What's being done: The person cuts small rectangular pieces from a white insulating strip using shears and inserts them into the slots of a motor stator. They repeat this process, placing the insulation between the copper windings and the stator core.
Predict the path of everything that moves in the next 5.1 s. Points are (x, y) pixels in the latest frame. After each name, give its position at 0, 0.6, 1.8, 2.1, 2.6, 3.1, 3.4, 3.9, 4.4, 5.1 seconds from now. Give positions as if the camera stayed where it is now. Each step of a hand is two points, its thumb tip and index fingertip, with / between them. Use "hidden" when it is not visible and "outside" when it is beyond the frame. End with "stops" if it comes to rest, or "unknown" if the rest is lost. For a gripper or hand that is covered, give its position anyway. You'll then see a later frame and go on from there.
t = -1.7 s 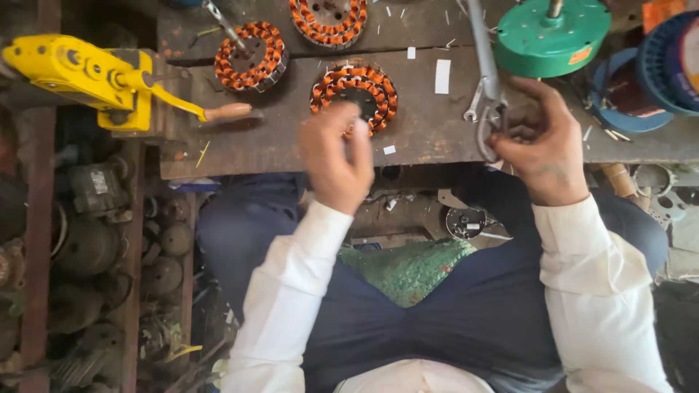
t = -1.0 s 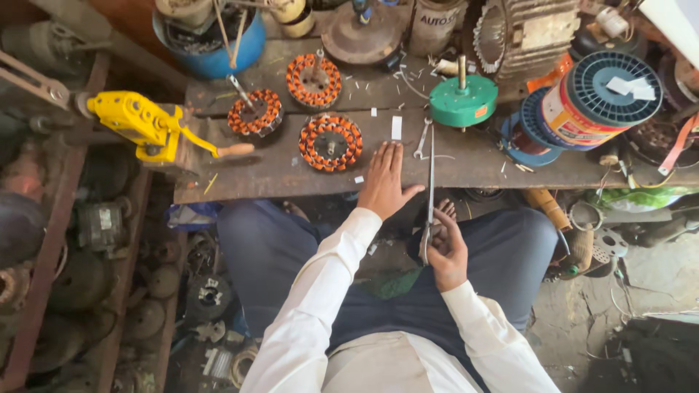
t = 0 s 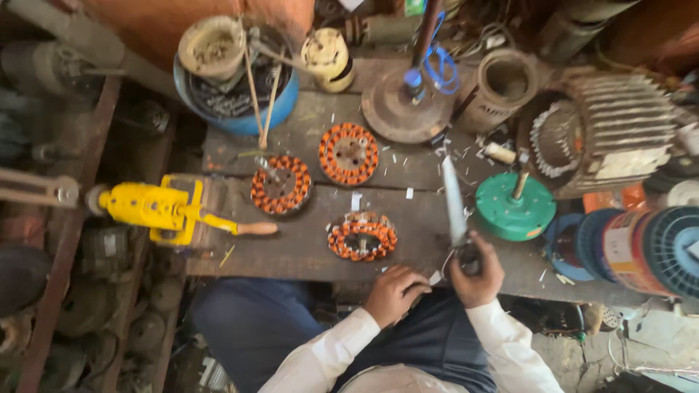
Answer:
large metal shears: (458, 227) (469, 222) (442, 260) (439, 267) (445, 286) (438, 295) (442, 301) (465, 268) (442, 225) (434, 203)
white insulating strip: (435, 278) (439, 247) (446, 204) (442, 211) (417, 204) stops
small white insulation piece: hidden hidden hidden hidden (431, 240) (425, 252) (426, 257) (421, 263) (420, 270) (417, 218)
left hand: (427, 291)/(423, 285) (423, 246)/(422, 241) (427, 215)/(425, 205) (426, 223)/(424, 214) (428, 243)/(430, 234) (420, 256)/(418, 247) (421, 262)/(422, 253) (416, 269)/(414, 261) (417, 277)/(420, 266) (409, 224)/(407, 217)
right hand: (456, 258)/(474, 235) (458, 250)/(466, 227) (430, 307)/(428, 267) (429, 310)/(427, 279) (441, 337)/(436, 304) (434, 348)/(429, 310) (434, 351)/(430, 315) (449, 307)/(463, 281) (436, 251)/(452, 234) (421, 221)/(425, 212)

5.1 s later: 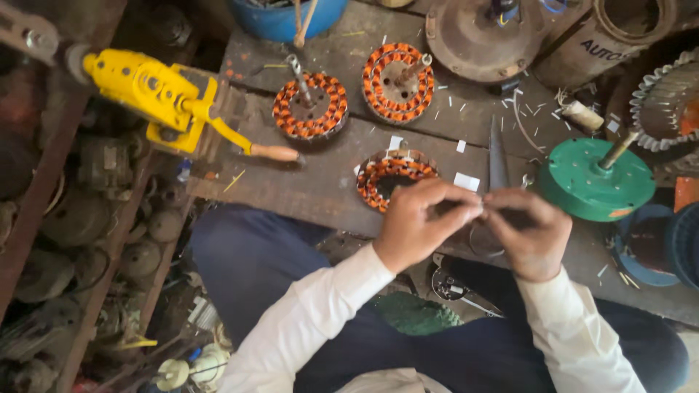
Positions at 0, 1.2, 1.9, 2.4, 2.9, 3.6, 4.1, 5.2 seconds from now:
small white insulation piece: (482, 204) (457, 216) (463, 223) (461, 225) (464, 224) (454, 223) (472, 224) hidden
left hand: (474, 213)/(472, 202) (452, 212)/(446, 208) (457, 223)/(456, 216) (452, 223)/(452, 213) (455, 222)/(458, 210) (445, 218)/(444, 216) (434, 198)/(427, 181) (408, 194)/(418, 163)
right hand: (483, 208)/(492, 197) (461, 223)/(466, 213) (472, 229)/(479, 222) (462, 230)/(471, 225) (464, 227)/(479, 219) (458, 228)/(469, 220) (473, 226)/(487, 223) (420, 251)/(428, 243)

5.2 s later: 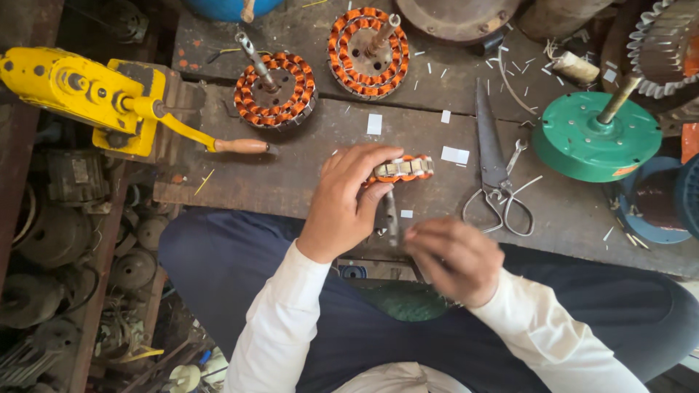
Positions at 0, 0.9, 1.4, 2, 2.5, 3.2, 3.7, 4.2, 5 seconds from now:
copper-wound motor stator: (391, 169) (401, 169) (406, 170) (407, 172) (410, 174) stops
small white insulation piece: hidden (439, 177) (419, 181) stops
left hand: (390, 184)/(396, 149) (398, 184)/(405, 172) (396, 184)/(406, 177) (399, 185)/(406, 179) (405, 189)/(413, 178) (419, 184)/(409, 154) (426, 188)/(418, 156) (424, 189)/(417, 156) (425, 179)/(419, 159)
right hand: (409, 244)/(415, 235) (442, 180)/(454, 175) (429, 195)/(426, 183) (428, 192)/(431, 179) (439, 198)/(429, 178) (425, 190)/(436, 158) (425, 191)/(442, 167) (424, 190)/(439, 168) (425, 185)/(435, 170)

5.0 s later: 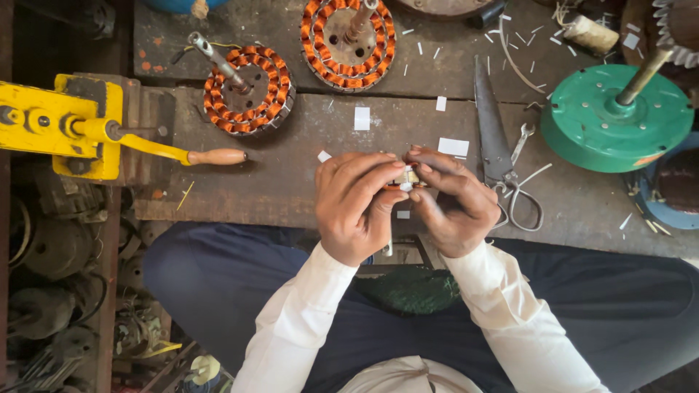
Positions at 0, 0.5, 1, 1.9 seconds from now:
large metal shears: (497, 156) (497, 156) (484, 136) (492, 244)
left hand: (408, 187)/(399, 166) (410, 185)/(403, 166) (406, 183)/(381, 164) (421, 203)/(401, 187)
right hand: (411, 188)/(421, 172) (414, 190)/(427, 169) (469, 136)/(495, 109) (466, 244)/(488, 238)

